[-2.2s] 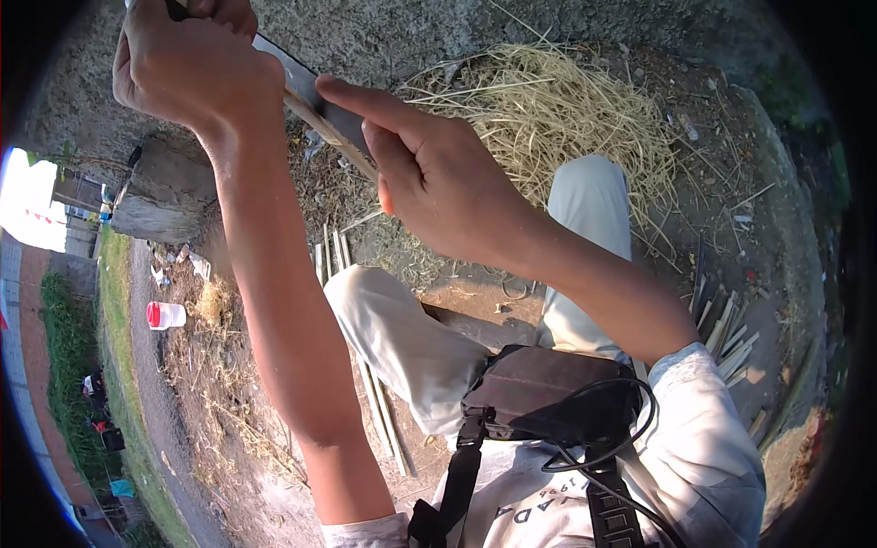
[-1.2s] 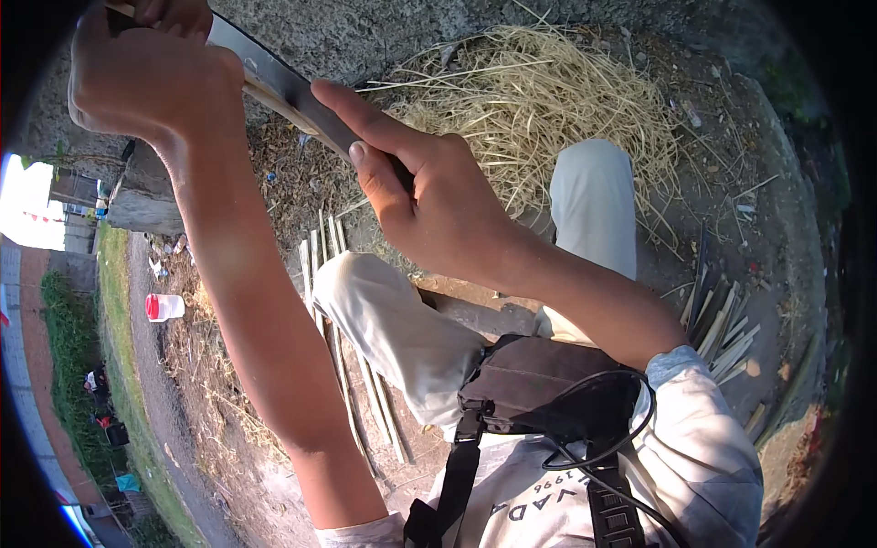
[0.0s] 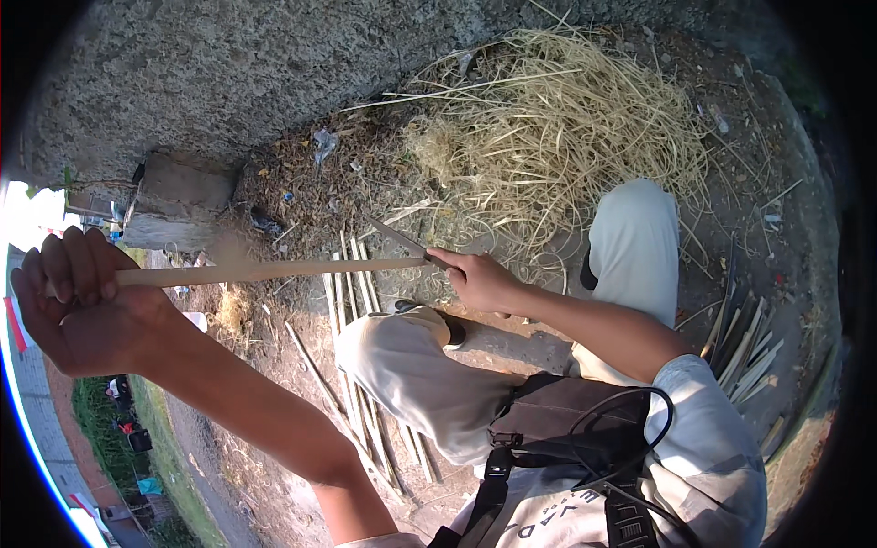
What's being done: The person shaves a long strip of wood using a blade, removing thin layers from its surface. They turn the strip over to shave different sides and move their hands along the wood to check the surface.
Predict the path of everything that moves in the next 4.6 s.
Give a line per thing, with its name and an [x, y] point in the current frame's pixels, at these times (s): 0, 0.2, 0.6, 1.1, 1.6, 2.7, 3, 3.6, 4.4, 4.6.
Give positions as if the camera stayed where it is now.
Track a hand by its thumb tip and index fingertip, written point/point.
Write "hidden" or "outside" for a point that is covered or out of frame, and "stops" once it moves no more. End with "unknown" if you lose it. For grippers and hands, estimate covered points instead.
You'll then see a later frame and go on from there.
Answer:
long flat bamboo strip: [354, 266] [357, 265] [383, 254] [389, 241] [318, 254] [287, 230] [319, 272] [351, 306] [360, 270] [371, 295]
long knife with wooden handle: [418, 249] [419, 254] [416, 254] [421, 248] [428, 202] [320, 156] [337, 205] [360, 225] [360, 210] [400, 245]
left hand: [28, 280]/[53, 297] [27, 285]/[52, 300] [23, 274]/[50, 277] [22, 251]/[44, 286] [46, 153]/[46, 142] unknown
right hand: [455, 276]/[439, 253] [435, 284]/[438, 273] [422, 289]/[432, 273] [419, 283]/[431, 272] [441, 228]/[445, 241] [350, 223]/[371, 250] [364, 232]/[376, 255] [373, 258]/[394, 270] [403, 267]/[425, 275] [416, 274]/[433, 281]

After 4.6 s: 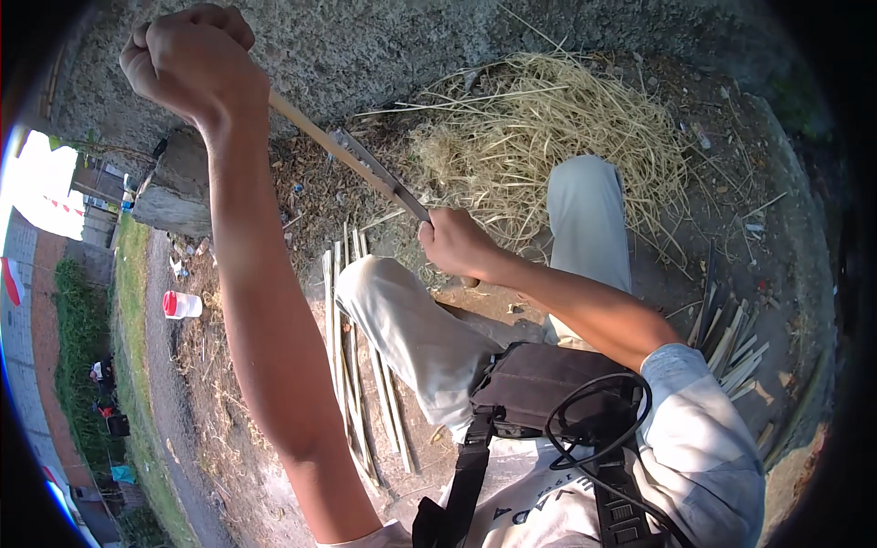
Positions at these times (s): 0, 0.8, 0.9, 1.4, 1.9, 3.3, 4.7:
long flat bamboo strip: [381, 186] [363, 212] [364, 202] [370, 188] [369, 204] [361, 235] [337, 176]
long knife with wooden handle: [401, 193] [403, 235] [389, 206] [395, 197] [381, 220] [440, 257] [386, 233]
left hand: [188, 16]/[187, 23] [134, 109]/[145, 104] [119, 128]/[134, 115] [119, 99]/[138, 77] [95, 133]/[116, 116] [81, 182]/[93, 174] [129, 101]/[162, 109]
right hand: [412, 216]/[426, 228] [405, 246]/[418, 255] [407, 234]/[418, 247] [414, 230]/[425, 241] [407, 256]/[414, 268] [448, 272]/[451, 287] [410, 264]/[415, 272]

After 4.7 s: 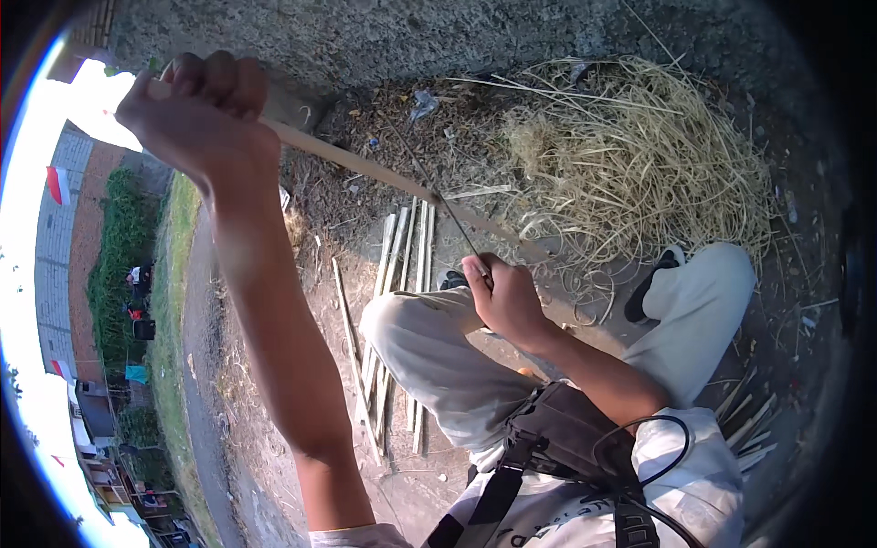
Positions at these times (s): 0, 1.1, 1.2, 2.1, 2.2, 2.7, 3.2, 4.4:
long flat bamboo strip: [422, 192] [445, 222] [444, 221] [442, 217] [438, 218] [436, 217] [435, 220] [438, 212]
long knife with wooden handle: [460, 230] [527, 260] [505, 254] [490, 249] [533, 263] [533, 264] [536, 260] [542, 267]
left hand: [147, 74]/[191, 83] [96, 138]/[144, 99] [106, 134]/[152, 94] [182, 107]/[178, 130] [185, 118]/[178, 137] [190, 126]/[183, 134] [187, 127]/[181, 137] [190, 118]/[184, 135]
right hand: [479, 271]/[482, 279] [536, 291]/[541, 297] [514, 283]/[521, 292] [514, 275]/[515, 281] [541, 288]/[542, 292] [528, 288]/[535, 297] [552, 287]/[552, 291] [550, 301]/[558, 304]

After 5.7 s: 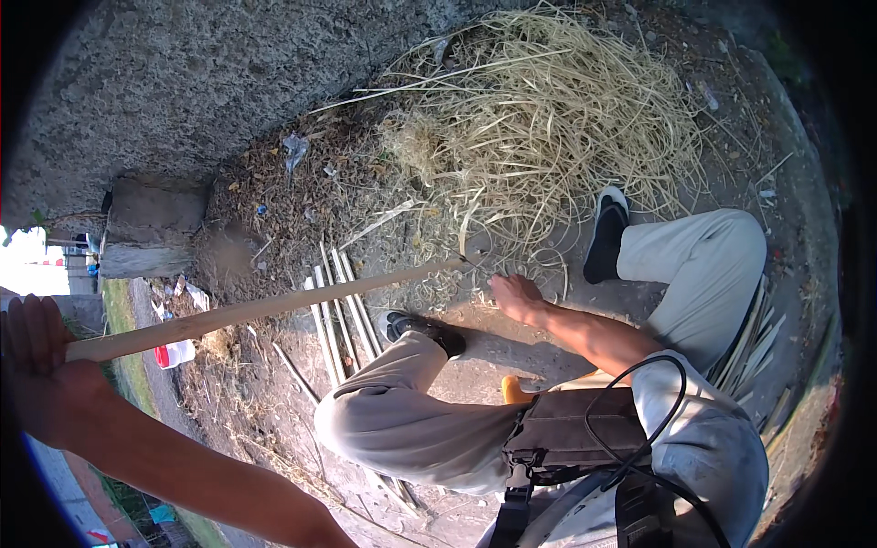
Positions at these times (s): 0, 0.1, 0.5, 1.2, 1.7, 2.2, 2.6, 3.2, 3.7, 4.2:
long flat bamboo strip: [329, 292] [329, 291] [332, 280] [338, 276] [335, 277] [347, 282] [350, 319] [233, 375] [241, 361] [326, 410]
long knife with wooden handle: [482, 271] [460, 275] [507, 277] [435, 270] [466, 272] [506, 278] [531, 263] [547, 200] [436, 210] [382, 246]
left hand: [44, 317]/[51, 338] [47, 316]/[54, 340] [33, 290]/[37, 312] unknown
right hand: [489, 280]/[494, 286] [469, 288]/[475, 296] [506, 292]/[508, 292] [475, 293]/[478, 294] [479, 297]/[488, 309] [515, 304]/[522, 309] [535, 281]/[545, 286] [561, 228]/[574, 233] [504, 274]/[472, 270] [405, 283]/[408, 293]

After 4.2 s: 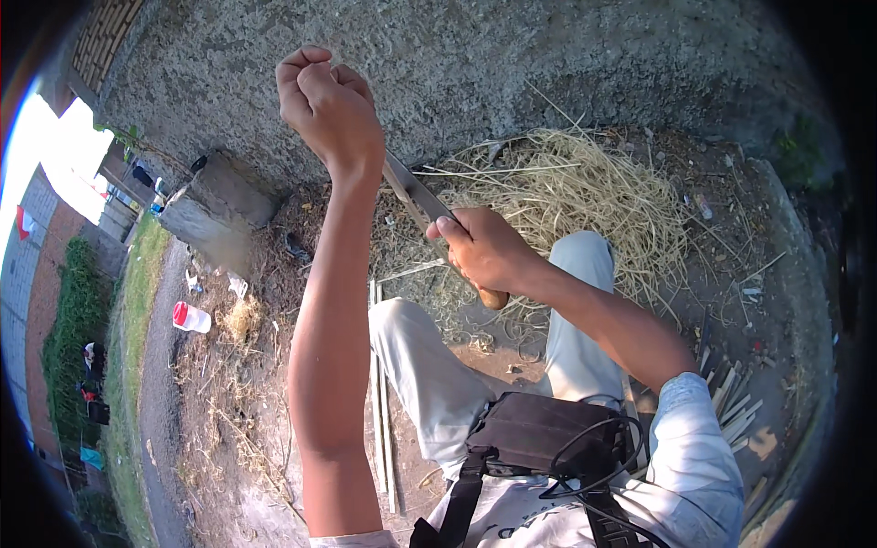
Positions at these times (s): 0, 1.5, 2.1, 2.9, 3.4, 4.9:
long flat bamboo strip: [415, 212] [404, 225] [399, 215] [415, 225] [437, 212] [449, 213]
long knife with wooden handle: [434, 210] [406, 246] [402, 216] [418, 239] [425, 237] [427, 243]
left hand: [320, 66]/[327, 54] [255, 108]/[283, 114] [254, 109]/[290, 114] [256, 113]/[275, 146] [292, 83]/[313, 123] [279, 93]/[291, 134]
right hand: [440, 219]/[436, 240] [409, 270]/[413, 284] [416, 256]/[415, 275] [434, 266]/[431, 287] [441, 269]/[439, 285] [438, 281]/[444, 299]

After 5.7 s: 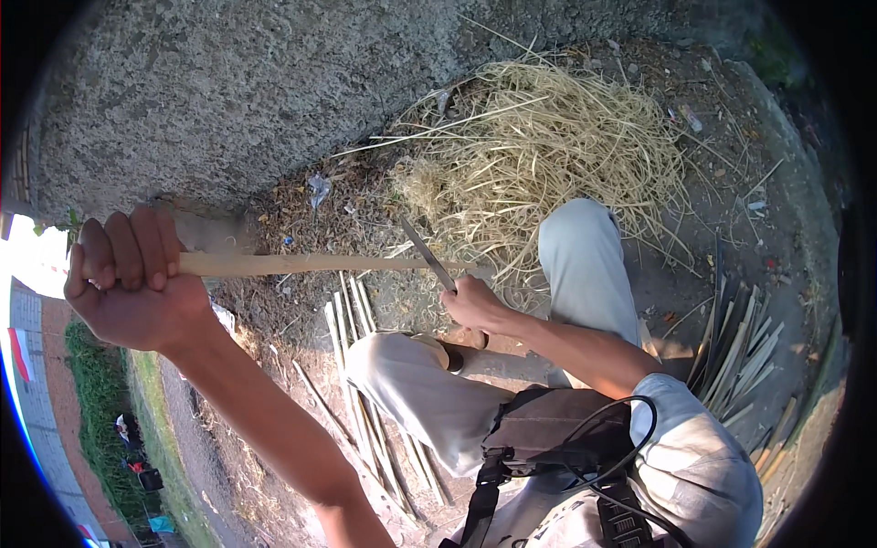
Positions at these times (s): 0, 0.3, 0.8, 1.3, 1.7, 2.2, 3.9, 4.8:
long flat bamboo strip: [363, 263] [328, 255] [357, 150] [355, 147] [362, 137] [373, 117] [472, 106] [410, 125]
long knife with wooden handle: [437, 267] [373, 182] [373, 120] [362, 123] [377, 113] [393, 100] [587, 70] [574, 75]
left hand: [77, 245]/[103, 286] [81, 240]/[116, 276] [234, 60]/[176, 81] [281, 109]/[272, 108] [268, 98]/[280, 93] [229, 124]/[241, 121] [285, 229]/[280, 232] [247, 235]/[253, 224]
right hand: [444, 291]/[449, 302] [376, 254]/[398, 237] [380, 190]/[405, 177] [382, 191]/[408, 178] [387, 182]/[411, 171] [395, 169]/[418, 159] [605, 42]/[599, 49] [585, 44]/[585, 51]

